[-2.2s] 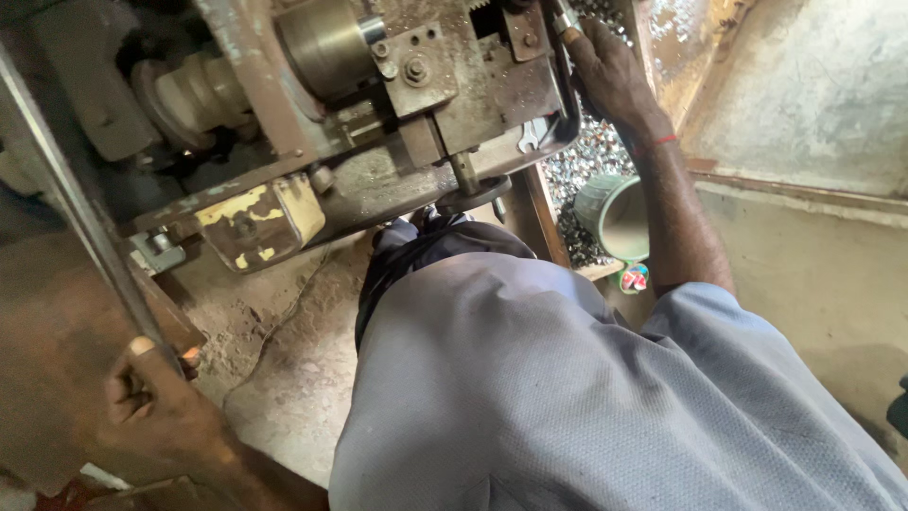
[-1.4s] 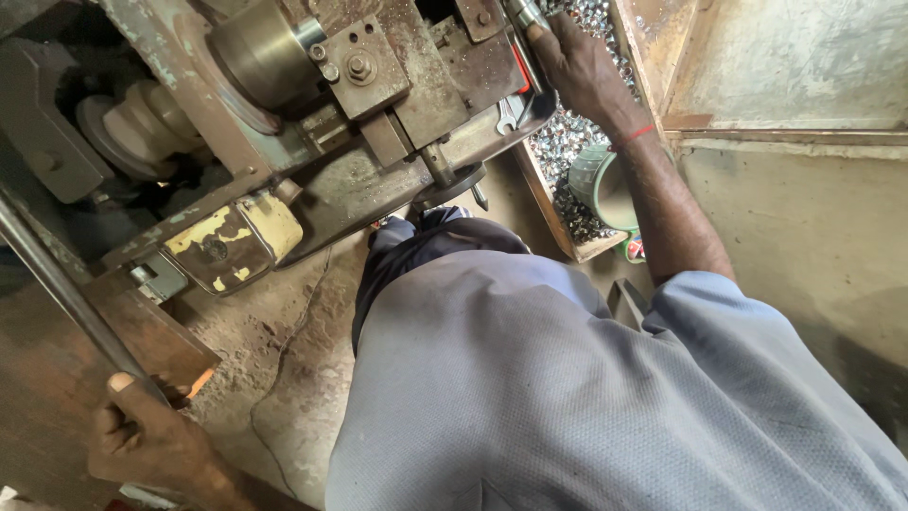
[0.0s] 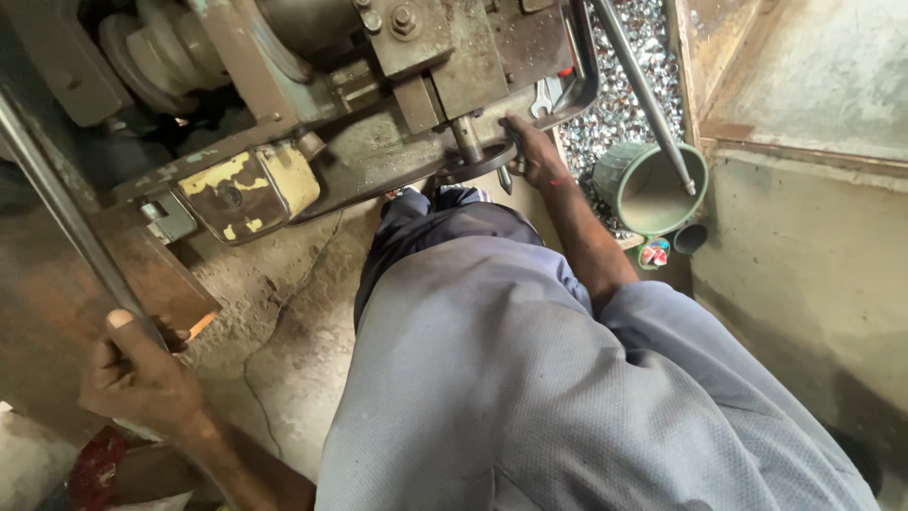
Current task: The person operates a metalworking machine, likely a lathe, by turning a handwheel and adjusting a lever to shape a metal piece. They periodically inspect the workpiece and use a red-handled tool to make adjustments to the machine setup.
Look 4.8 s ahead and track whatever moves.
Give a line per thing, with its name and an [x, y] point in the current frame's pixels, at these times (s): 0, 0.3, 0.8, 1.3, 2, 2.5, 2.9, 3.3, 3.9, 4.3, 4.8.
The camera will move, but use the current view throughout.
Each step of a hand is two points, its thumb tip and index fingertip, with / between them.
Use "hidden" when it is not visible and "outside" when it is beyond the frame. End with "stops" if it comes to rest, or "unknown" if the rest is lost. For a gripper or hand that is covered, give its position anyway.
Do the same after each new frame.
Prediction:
long steel lever with red thread: [38, 173] [36, 161] [32, 148] [37, 145] [54, 150] [42, 159] [45, 159] [64, 188] [54, 179] [71, 186] [75, 193]
dark steel feed lever: [637, 82] [637, 82] [637, 82] [637, 69] [636, 45] stops
left hand: [120, 321]/[151, 328] [118, 319]/[144, 327] [123, 317]/[147, 324] [135, 294]/[145, 296] [148, 295]/[153, 304] [147, 311]/[156, 323] [120, 335]/[117, 330] [105, 388]/[131, 360] [16, 376]/[63, 349] [3, 421]/[16, 393] outside/[12, 396]
right hand: [508, 111]/[496, 119] [508, 110]/[492, 120] [796, 104]/[756, 94] unknown

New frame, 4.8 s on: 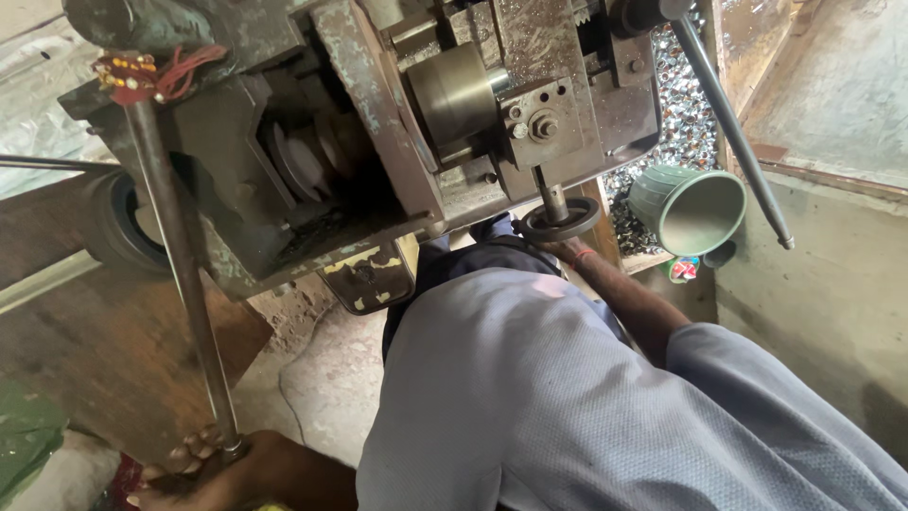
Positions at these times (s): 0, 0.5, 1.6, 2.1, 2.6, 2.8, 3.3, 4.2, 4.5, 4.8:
left hand: [139, 510]/[149, 465] [133, 501]/[93, 508] [110, 488]/[145, 464] [114, 488]/[144, 460] [113, 488]/[143, 464] [117, 487]/[142, 460] [114, 487]/[138, 459] [117, 476]/[139, 447] [119, 490]/[144, 452] [146, 493]/[161, 451]
right hand: [516, 235]/[505, 223] [511, 245]/[516, 252] [538, 242]/[531, 240] [603, 211]/[571, 218] [624, 206]/[589, 236] [627, 206]/[588, 240] [634, 201]/[590, 226] [582, 222]/[574, 218] [541, 242]/[540, 236] [584, 231]/[589, 227]

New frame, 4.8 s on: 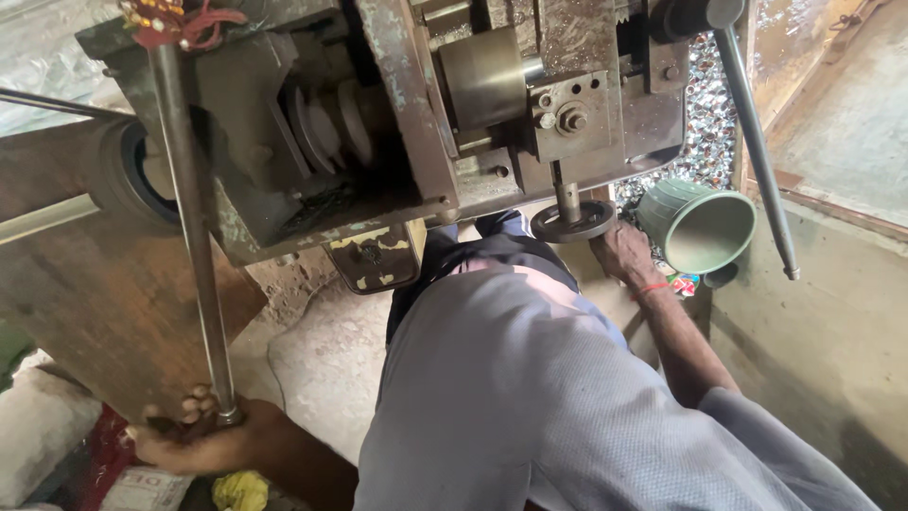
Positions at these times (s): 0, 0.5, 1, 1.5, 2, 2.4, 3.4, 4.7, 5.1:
long steel lever with red thread: [194, 220] [176, 227] [176, 225] [171, 226] [174, 222] [165, 218] [165, 225] [171, 224] [161, 226]
left hand: [135, 448]/[153, 408] [133, 433]/[115, 434] [94, 446]/[131, 420] [94, 449]/[129, 419] [96, 445]/[127, 419] [96, 447]/[122, 421] [88, 453]/[116, 426] [98, 447]/[125, 420] [95, 453]/[122, 426]
right hand: [594, 233]/[599, 230] [554, 244]/[547, 242] [567, 237]/[558, 248] [632, 208]/[597, 242] [631, 206]/[598, 239] [571, 220]/[570, 220] [570, 226]/[568, 223] [623, 215]/[591, 244] [578, 227]/[576, 230]

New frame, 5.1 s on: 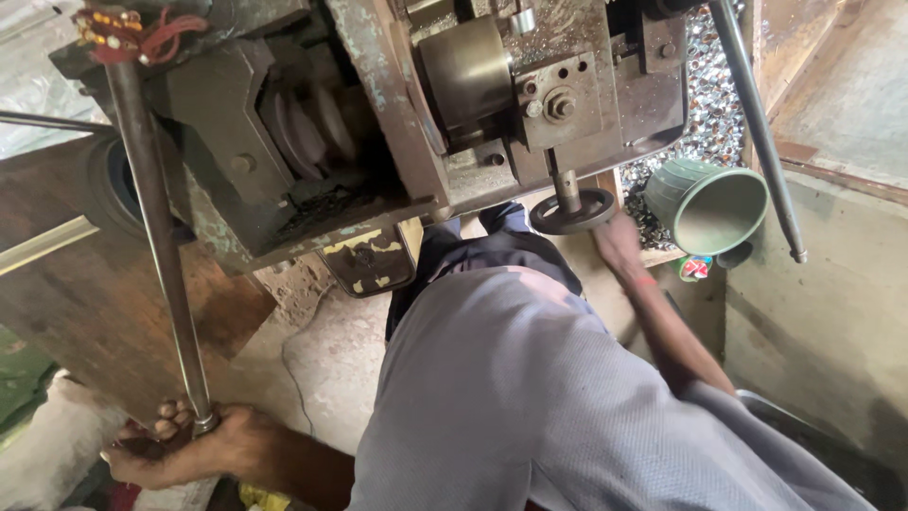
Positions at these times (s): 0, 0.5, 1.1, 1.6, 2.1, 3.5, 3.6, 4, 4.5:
left hand: [105, 459]/[130, 432] [139, 454]/[144, 432] [105, 452]/[131, 428] [108, 451]/[132, 428] stops
right hand: [580, 217]/[579, 220] [578, 223]/[576, 214] [548, 236]/[544, 232] [627, 195]/[598, 234] [633, 194]/[604, 231] [595, 228]/[588, 221] [583, 213]/[584, 203] [616, 202]/[586, 229] [637, 196]/[606, 232]

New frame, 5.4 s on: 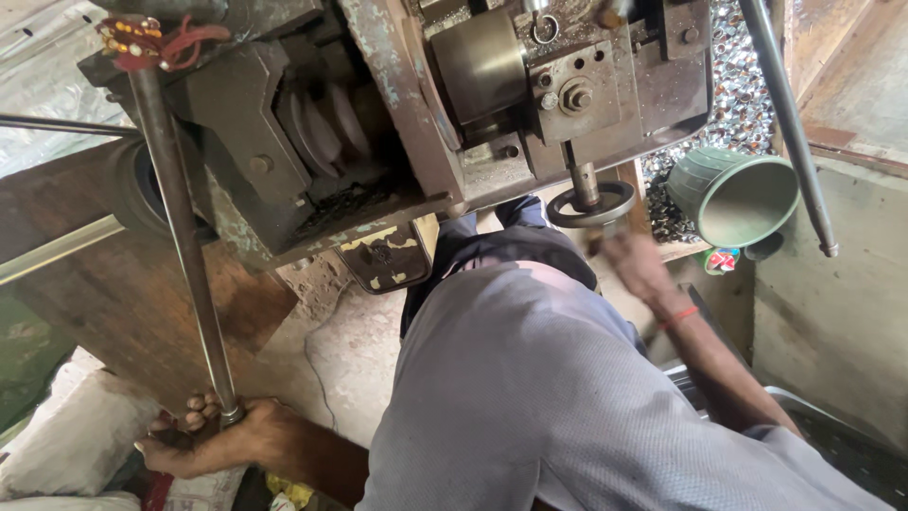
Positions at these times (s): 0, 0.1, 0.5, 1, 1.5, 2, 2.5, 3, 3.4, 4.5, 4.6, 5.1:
long steel lever with red thread: [183, 231] [179, 231] [178, 233] [182, 235] [176, 233] [181, 234] [176, 235] [191, 231] [199, 240] [185, 236] [185, 235] [198, 243]
right hand: [594, 235]/[595, 239] [564, 235]/[563, 235] [558, 228]/[552, 220] [564, 233]/[564, 243] [648, 193]/[613, 229] [646, 192]/[617, 228] [604, 221]/[606, 226] [571, 219]/[571, 206] [550, 229]/[545, 219] [645, 189]/[615, 228] [648, 188]/[619, 229] [614, 201]/[601, 232]

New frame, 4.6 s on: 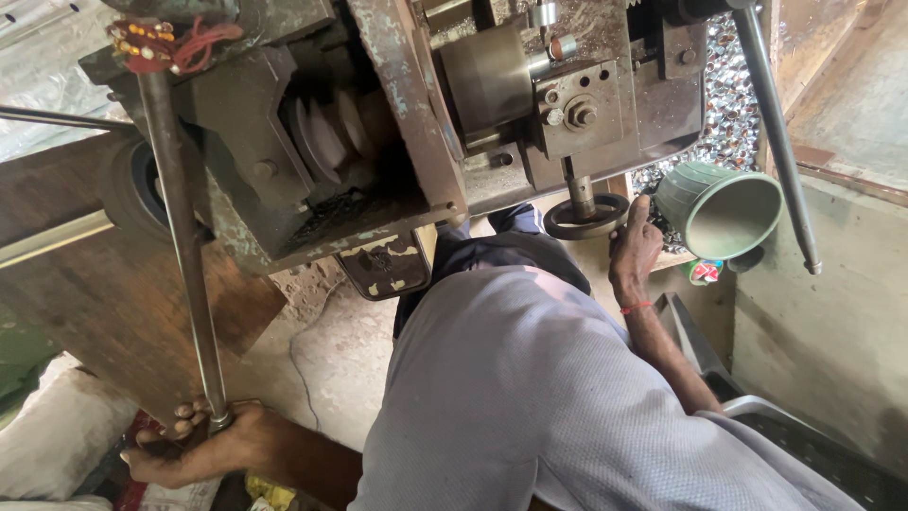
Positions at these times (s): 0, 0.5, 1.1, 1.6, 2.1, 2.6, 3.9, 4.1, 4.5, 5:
long steel lever with red thread: [183, 237] [195, 246] [234, 254] [207, 278] [188, 242] [193, 254] [227, 229] [230, 225] [238, 225] [180, 254]
black handwheel: [586, 216] [586, 214] [592, 194] [590, 212] [586, 222] [590, 221] [593, 202] [596, 205] [603, 218] [580, 218]
left hand: [122, 456]/[150, 436] [129, 464]/[151, 441] [156, 471]/[171, 441] [189, 443]/[134, 499] [166, 429]/[125, 446] [131, 472]/[161, 447] [156, 466]/[172, 434] [152, 468]/[169, 436] [150, 462]/[145, 437] [160, 454]/[119, 472]
right hand: [646, 199]/[616, 238] [613, 211]/[599, 241] [576, 230]/[569, 228] [569, 244]/[564, 236] [577, 243]/[570, 252] [658, 204]/[627, 234] [587, 218]/[582, 202] [577, 217]/[572, 202] [615, 228]/[607, 221] [630, 201]/[601, 228]

